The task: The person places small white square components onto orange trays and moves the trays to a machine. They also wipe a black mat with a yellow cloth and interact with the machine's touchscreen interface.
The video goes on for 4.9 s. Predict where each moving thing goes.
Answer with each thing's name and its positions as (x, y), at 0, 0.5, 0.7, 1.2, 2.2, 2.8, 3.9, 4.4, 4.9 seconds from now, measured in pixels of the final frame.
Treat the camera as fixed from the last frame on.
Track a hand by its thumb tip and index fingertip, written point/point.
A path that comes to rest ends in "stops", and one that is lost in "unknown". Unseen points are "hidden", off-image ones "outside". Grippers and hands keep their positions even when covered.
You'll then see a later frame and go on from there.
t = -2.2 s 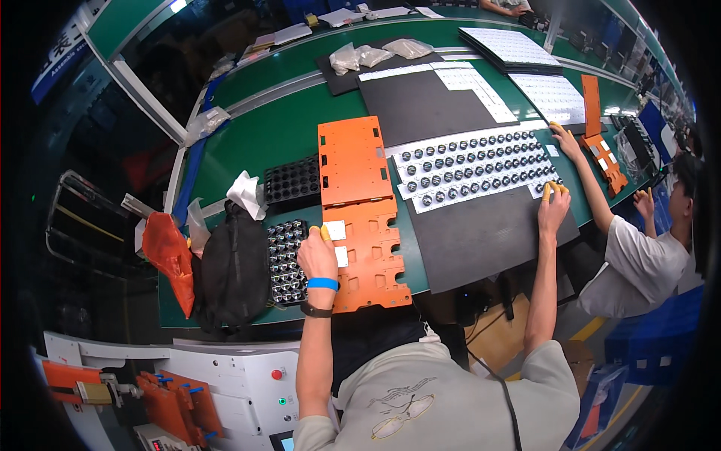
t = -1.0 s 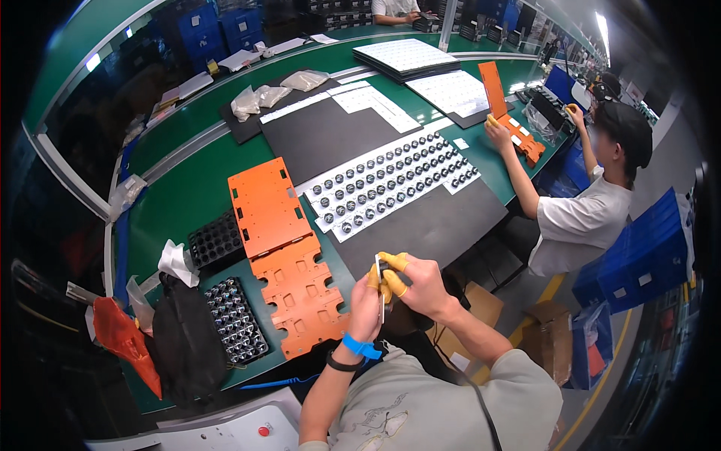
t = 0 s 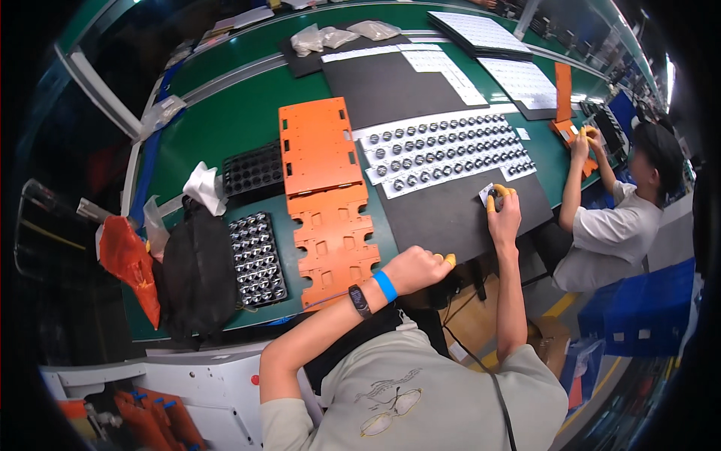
white square component with black knob: (491, 195) (503, 185) (504, 178) (503, 175) (503, 169) stops
white square component with black knob: (427, 263) (420, 260) (417, 254) (411, 246) (379, 218) (423, 205) (487, 189) (494, 180) (493, 177)
left hand: (441, 266)/(445, 257) (424, 225)/(430, 222) (419, 218)/(425, 216) (410, 210)/(415, 209) (386, 198)/(400, 196) (404, 214)/(417, 209) stops
right hand: (491, 198)/(496, 187) (500, 187)/(508, 179) (501, 180)/(508, 173) (498, 176)/(506, 168) (389, 229)/(397, 212) (430, 213)/(430, 206) (486, 191)/(493, 180) (491, 182)/(500, 172) (491, 180)/(500, 171)

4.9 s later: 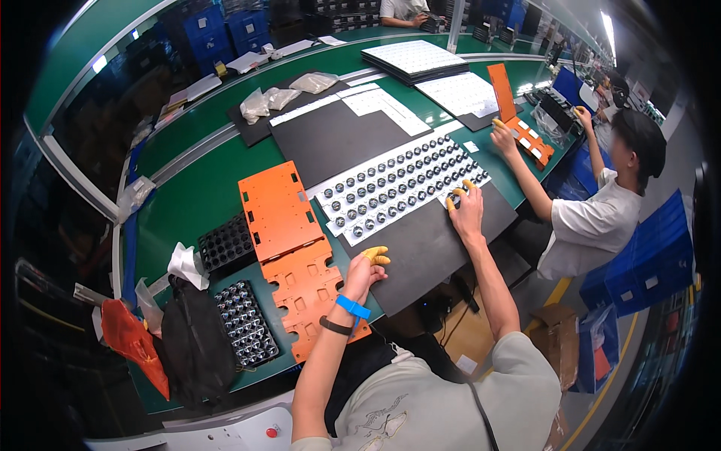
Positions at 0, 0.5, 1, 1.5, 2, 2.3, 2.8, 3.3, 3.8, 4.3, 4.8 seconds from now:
bunch of flat white square pieces: (363, 103) (363, 103) (363, 103) (363, 103) (357, 104) (361, 107) (357, 113) (321, 149) (321, 153) (328, 154) (330, 154)
left hand: (370, 258)/(385, 250) (372, 259)/(387, 251) (384, 267)/(389, 259) (397, 278)/(394, 275) (408, 293)/(399, 294) (413, 288)/(405, 289) (416, 290)/(406, 295) (411, 286)/(402, 288) (405, 280)/(399, 280) stops
right hand: (450, 201)/(456, 191) (448, 197)/(454, 187) (417, 153)/(420, 147) (399, 127)/(412, 118) (345, 113)/(354, 103) (342, 113)/(354, 101) (338, 122)/(349, 110) (308, 167)/(309, 148) (294, 167)/(302, 148) (297, 160)/(300, 156) (299, 158)/(298, 153)

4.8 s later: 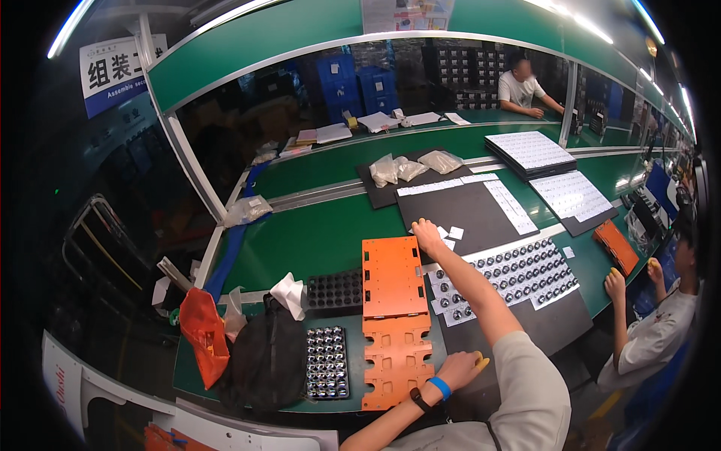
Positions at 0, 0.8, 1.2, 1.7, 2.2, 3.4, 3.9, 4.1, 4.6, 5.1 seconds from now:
orange hinged tray: (616, 247) (616, 247) (616, 247) (616, 247) (616, 247) (537, 332) (554, 309) (562, 311) (558, 233) (348, 358)
left hand: (476, 364)/(475, 360) (481, 362)/(477, 360) (485, 361)/(478, 362) (484, 363)/(478, 363) (484, 361)/(477, 362) (518, 379)/(516, 341) (507, 361)/(512, 334) (505, 357)/(513, 337) (467, 408)/(476, 406) outside
right hand: (415, 232)/(415, 227) (429, 241)/(432, 230) (429, 244)/(433, 231) (435, 235)/(431, 227) (443, 225)/(441, 217) (575, 332)/(564, 342) (582, 337)/(569, 340) (579, 338)/(566, 336) (576, 337)/(555, 320) (395, 362)/(366, 355)

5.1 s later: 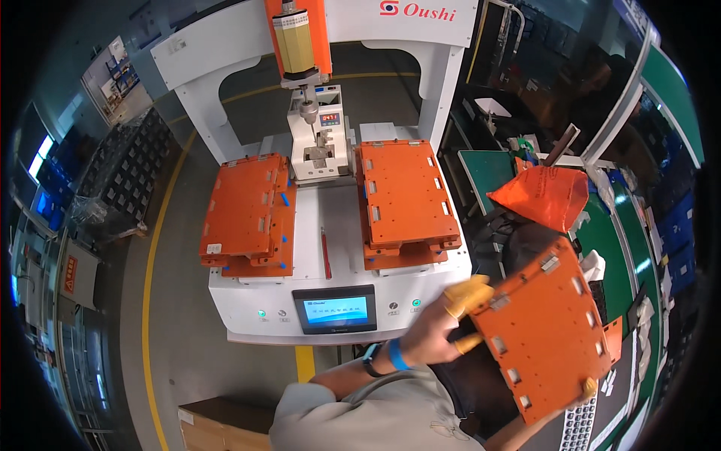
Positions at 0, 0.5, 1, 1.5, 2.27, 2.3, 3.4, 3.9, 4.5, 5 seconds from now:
orange hinged tray: (546, 329) (543, 308) (561, 324) (570, 332) (469, 239) (468, 239) (414, 190) stops
orange hinged tray: (407, 193) (407, 193) (405, 194) (397, 187) (307, 203) (306, 203) (584, 291) (566, 297) (551, 304) (554, 307)
left hand: (482, 334)/(488, 290) (405, 247)/(417, 254) (402, 228)/(417, 241) (388, 213)/(389, 198) (315, 308)/(300, 275) (313, 307)/(299, 274) (399, 217)/(396, 202) (398, 202)/(410, 204) (408, 233)/(413, 222) (415, 228)/(411, 229)
right hand: (589, 378)/(586, 353) (587, 360)/(587, 328) (584, 385)/(592, 348) (586, 382)/(595, 348) (512, 238)/(497, 220) (511, 239)/(497, 221) (602, 341)/(601, 331) (588, 336)/(589, 323) (577, 343)/(579, 329) (576, 348)/(579, 335)

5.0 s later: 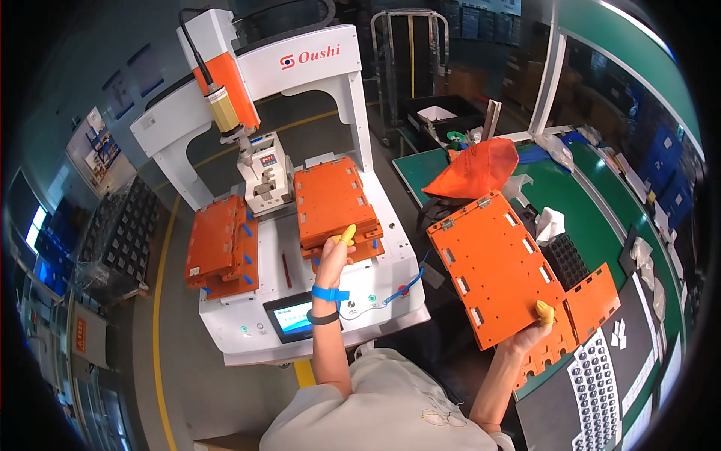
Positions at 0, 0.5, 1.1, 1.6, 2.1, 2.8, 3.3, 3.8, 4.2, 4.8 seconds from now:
orange hinged tray: (496, 268) (484, 265) (338, 265) (288, 255) (242, 238) (229, 262) (211, 239) stops
orange hinged tray with white sticker: (215, 239) (215, 239) (212, 241) (200, 231) (135, 288) (145, 305) (146, 306) (149, 312) (155, 309) (163, 299)
left hand: (347, 230)/(350, 233) (243, 265)/(251, 283) (207, 262)/(222, 277) (176, 247)/(176, 241) (138, 342)/(129, 333) (159, 371)/(145, 357) (168, 376)/(153, 360) (168, 375)/(153, 362) (168, 375)/(155, 360) (167, 365)/(154, 348)
right hand: (539, 304)/(538, 290) (533, 294)/(528, 278) (395, 225)/(379, 219) (325, 215)/(312, 218) (267, 212)/(264, 214) (246, 273)/(239, 277) (206, 257)/(205, 260) (207, 253)/(203, 259) (213, 255)/(203, 266) (191, 273)/(191, 284)

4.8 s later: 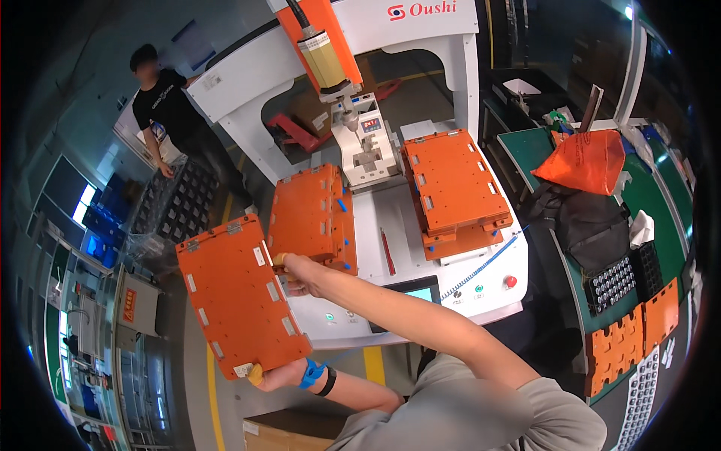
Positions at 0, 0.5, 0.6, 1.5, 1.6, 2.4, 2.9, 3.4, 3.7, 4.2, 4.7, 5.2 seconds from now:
orange hinged tray with white sticker: (242, 297) (396, 232) (519, 250) hidden hidden hidden hidden hidden hidden hidden hidden hidden
left hand: (243, 369)/(225, 347) (343, 332)/(333, 295) (409, 318)/(422, 278) (577, 314)/(561, 323) (572, 299)/(557, 308) (556, 329)/(543, 335) (527, 332)/(528, 339) (513, 348)/(521, 352) (516, 341)/(524, 349) (516, 335)/(527, 345) (517, 334)/(528, 344) (510, 337)/(520, 348)
right hand: (275, 259)/(272, 270) (443, 341)/(435, 286) (501, 348)/(503, 301) unknown

